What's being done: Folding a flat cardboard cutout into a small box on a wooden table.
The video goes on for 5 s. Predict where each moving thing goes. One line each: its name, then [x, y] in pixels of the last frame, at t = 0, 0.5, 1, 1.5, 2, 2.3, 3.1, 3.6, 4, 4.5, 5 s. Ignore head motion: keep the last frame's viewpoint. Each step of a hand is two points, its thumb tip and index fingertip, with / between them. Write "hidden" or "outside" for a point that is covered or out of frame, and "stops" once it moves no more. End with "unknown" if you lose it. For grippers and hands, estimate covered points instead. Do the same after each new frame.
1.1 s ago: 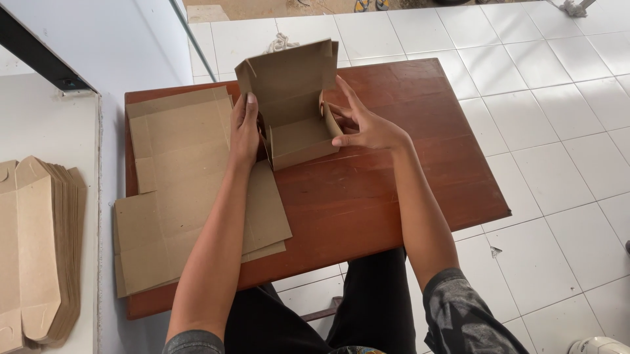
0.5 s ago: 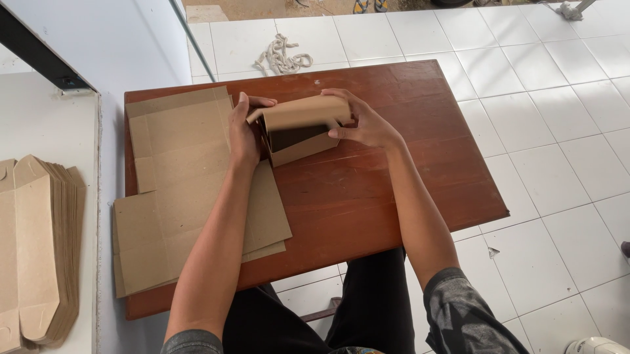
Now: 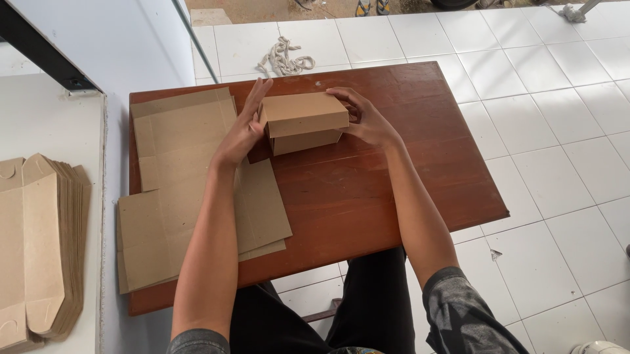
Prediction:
small brown cardboard box: [305, 120] [303, 115] [304, 111] [304, 110] [296, 107] [301, 103] [300, 101] [300, 99] [301, 98] [303, 95] [306, 95]
left hand: [262, 125]/[275, 79] [292, 148]/[279, 95] [277, 140]/[278, 89] [281, 139]/[278, 88] [265, 128]/[265, 92] [269, 121]/[261, 86] [273, 121]/[268, 94] [265, 114]/[261, 90] [269, 119]/[266, 94] [269, 112]/[269, 95] [279, 116]/[270, 97]
right hand: [329, 130]/[327, 90] [333, 141]/[329, 87] [337, 120]/[332, 92] [341, 119]/[332, 94] [332, 119]/[327, 102] [338, 116]/[333, 98] stops

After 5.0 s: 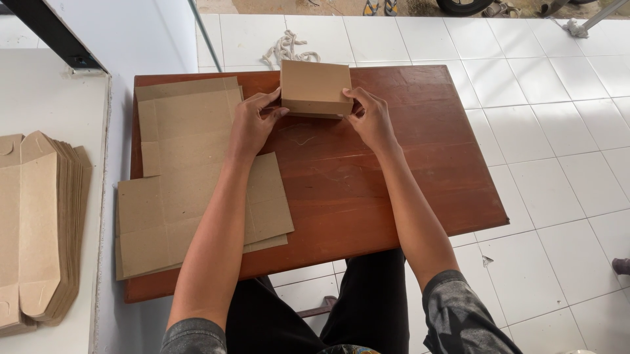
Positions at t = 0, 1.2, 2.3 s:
right hand: [343, 111]/[344, 90] [340, 106]/[340, 91] [346, 98]/[346, 86]

